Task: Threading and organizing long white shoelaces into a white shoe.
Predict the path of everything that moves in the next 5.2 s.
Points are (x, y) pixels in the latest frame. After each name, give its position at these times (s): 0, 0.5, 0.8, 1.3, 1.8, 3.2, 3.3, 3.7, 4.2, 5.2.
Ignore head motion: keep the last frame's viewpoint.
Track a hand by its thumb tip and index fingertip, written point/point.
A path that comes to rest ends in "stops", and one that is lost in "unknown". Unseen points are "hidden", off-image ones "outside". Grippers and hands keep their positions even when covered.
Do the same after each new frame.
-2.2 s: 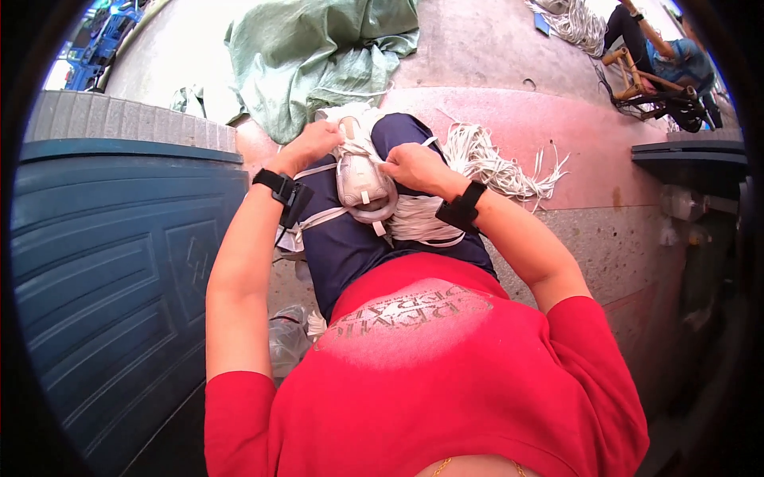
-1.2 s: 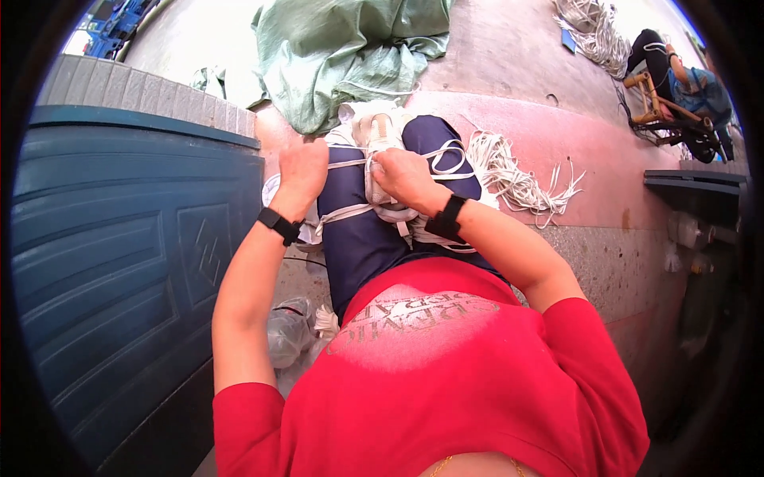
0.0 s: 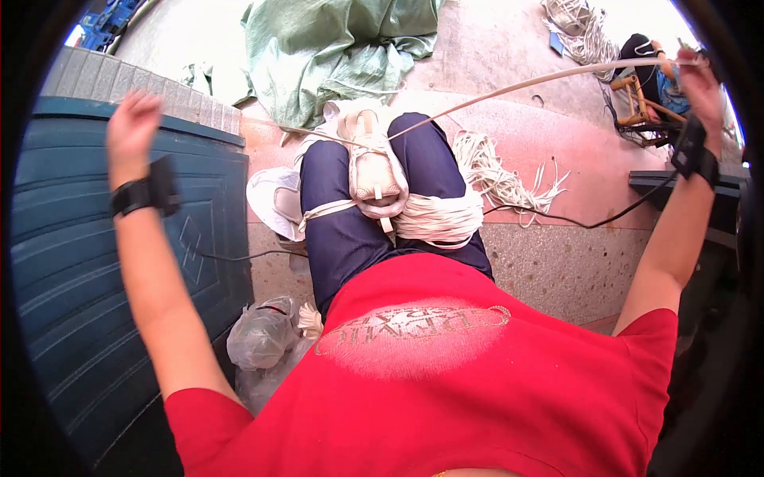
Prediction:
left hand: (135, 95)/(134, 109) (287, 142)/(288, 148) (342, 153)/(341, 157) (338, 162)/(336, 164) (350, 162)/(343, 161) (355, 142)/(354, 135) (357, 154)/(355, 150) (358, 159)/(352, 159) (364, 162)/(363, 162) (362, 165)/(363, 148)
right hand: (681, 72)/(678, 63) (411, 168)/(412, 171) (406, 158)/(404, 153) (398, 156)/(397, 153) (391, 159)/(401, 156) (383, 146)/(386, 147) (393, 107)/(394, 112) (385, 134)/(393, 134) (388, 162)/(385, 152) (386, 159)/(381, 146)

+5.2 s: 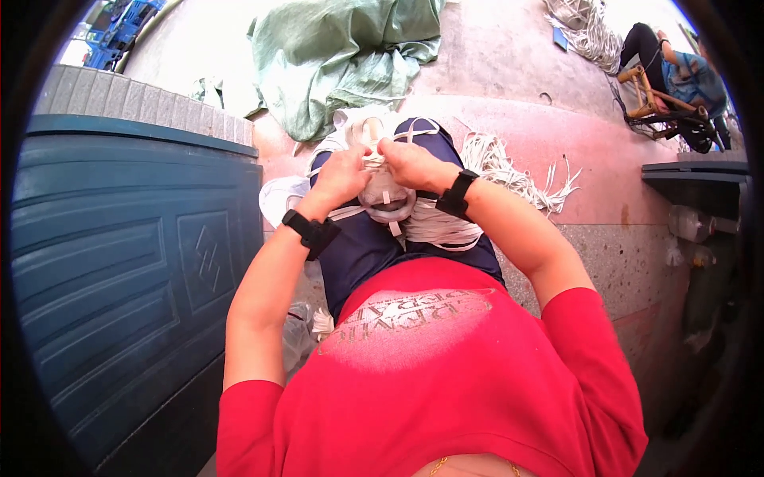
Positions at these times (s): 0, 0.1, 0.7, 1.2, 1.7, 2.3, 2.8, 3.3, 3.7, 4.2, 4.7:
left hand: (369, 172)/(369, 154) (364, 175)/(365, 157) (375, 175)/(371, 159) (379, 191)/(376, 188) (382, 190)/(378, 185) (381, 191)/(379, 186) (349, 158)/(353, 145) (360, 168)/(359, 155) (361, 167)/(367, 152) (251, 173)/(247, 170) (153, 213)/(159, 208)
right hand: (393, 165)/(387, 152) (396, 163)/(388, 149) (405, 177)/(403, 169) (400, 164)/(397, 167) (397, 163)/(393, 162) (388, 168)/(388, 167) (386, 164)/(376, 155) (389, 178)/(383, 179) (395, 165)/(386, 165) (408, 122)/(405, 121) (407, 145)/(409, 147)

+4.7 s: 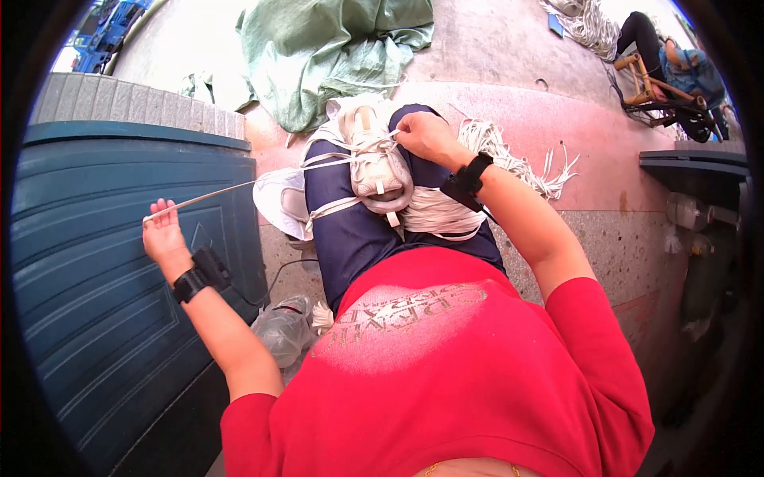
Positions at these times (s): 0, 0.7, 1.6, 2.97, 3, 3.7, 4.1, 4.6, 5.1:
long white shoelace: (356, 153) (337, 162) (348, 155) (356, 154) (356, 154) (358, 154) (352, 160) stops
left hand: (145, 215)/(151, 209) (155, 192)/(157, 188) (286, 162)/(283, 155) (317, 142)/(321, 148) (315, 142)/(319, 148) (200, 165)/(207, 163) (104, 220)/(107, 211) (105, 203)/(107, 199) (126, 171)/(124, 163)
right hand: (403, 133)/(404, 135) (384, 167)/(368, 157) (389, 162)/(378, 149) (404, 180)/(388, 172) (401, 180)/(386, 171) (394, 131)/(394, 125) (396, 142)/(391, 138) (393, 159)/(392, 156) (395, 160)/(391, 157)

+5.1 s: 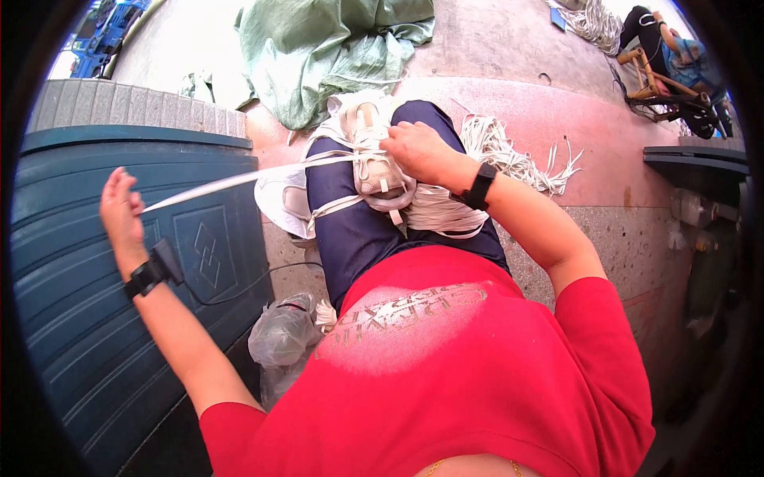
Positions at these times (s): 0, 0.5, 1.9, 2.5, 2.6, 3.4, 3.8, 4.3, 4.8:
long white shoelace: (351, 156) (354, 152) (380, 155) (379, 154) (379, 154) (379, 150) (378, 151) (376, 149) (392, 145)
left hand: (126, 175)/(123, 167) (307, 139)/(306, 126) (159, 142)/(161, 146) (307, 161)/(309, 157) (338, 170)/(339, 169) (359, 164)/(348, 162) (355, 170)/(350, 169) (357, 167)/(354, 165) (388, 117)/(386, 107)
right hand: (397, 158)/(393, 154) (385, 165)/(380, 156) (620, 151)/(619, 140) (528, 126)/(522, 117) (488, 135)/(481, 128) (415, 153)/(418, 156) (408, 149)/(413, 150) (405, 152)/(407, 153) (404, 168)/(407, 160)

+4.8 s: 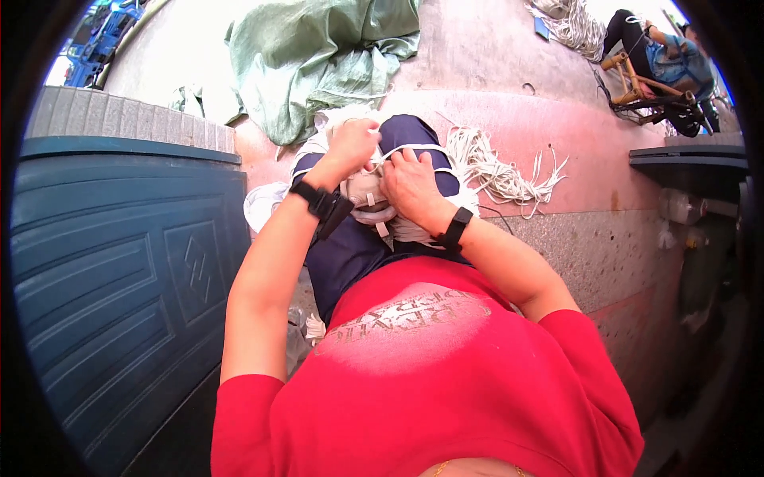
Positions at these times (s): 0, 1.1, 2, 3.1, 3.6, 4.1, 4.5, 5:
long white shoelace: (377, 160) (401, 157) (358, 158) (359, 169) (363, 166) (358, 167) (361, 166) (365, 165)
left hand: (372, 132)/(371, 122) (371, 145)/(377, 131) (330, 173)/(328, 173) (147, 128)/(149, 136) (326, 174)/(327, 181) (331, 183)/(329, 186) (342, 179)/(337, 184) (344, 190)/(336, 186)

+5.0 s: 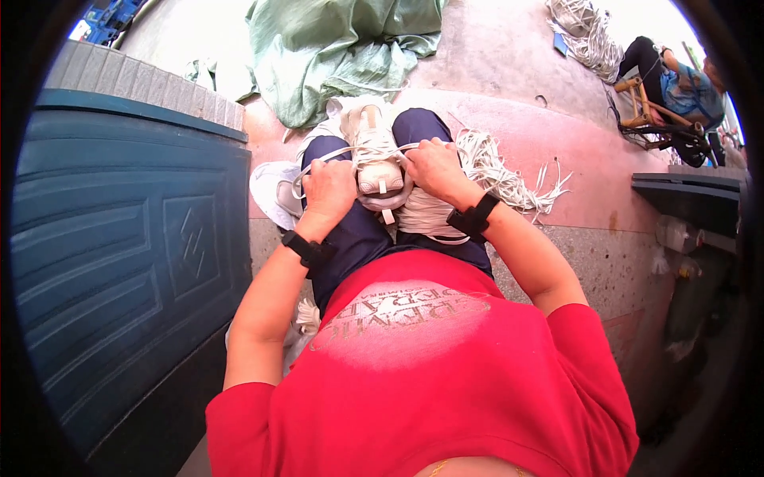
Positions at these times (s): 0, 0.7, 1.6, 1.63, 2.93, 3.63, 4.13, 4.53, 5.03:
long white shoelace: (377, 153) (379, 142) (376, 156) (375, 156) (361, 152) (385, 146) (377, 160) stops
left hand: (353, 175)/(345, 171) (378, 140)/(372, 138) (344, 176)/(346, 170) (340, 176)/(342, 167) (321, 156)/(319, 150) (291, 84)/(300, 90) (330, 161)/(327, 175) (343, 174)/(339, 174) (344, 172)/(339, 175)
right hand: (408, 161)/(416, 163) (389, 164)/(387, 160) (396, 189)/(400, 187) (392, 192)/(396, 190) (390, 118)/(395, 140) (564, 40)/(559, 49) (416, 164)/(419, 168) (406, 167)/(408, 165) (402, 163)/(410, 161)

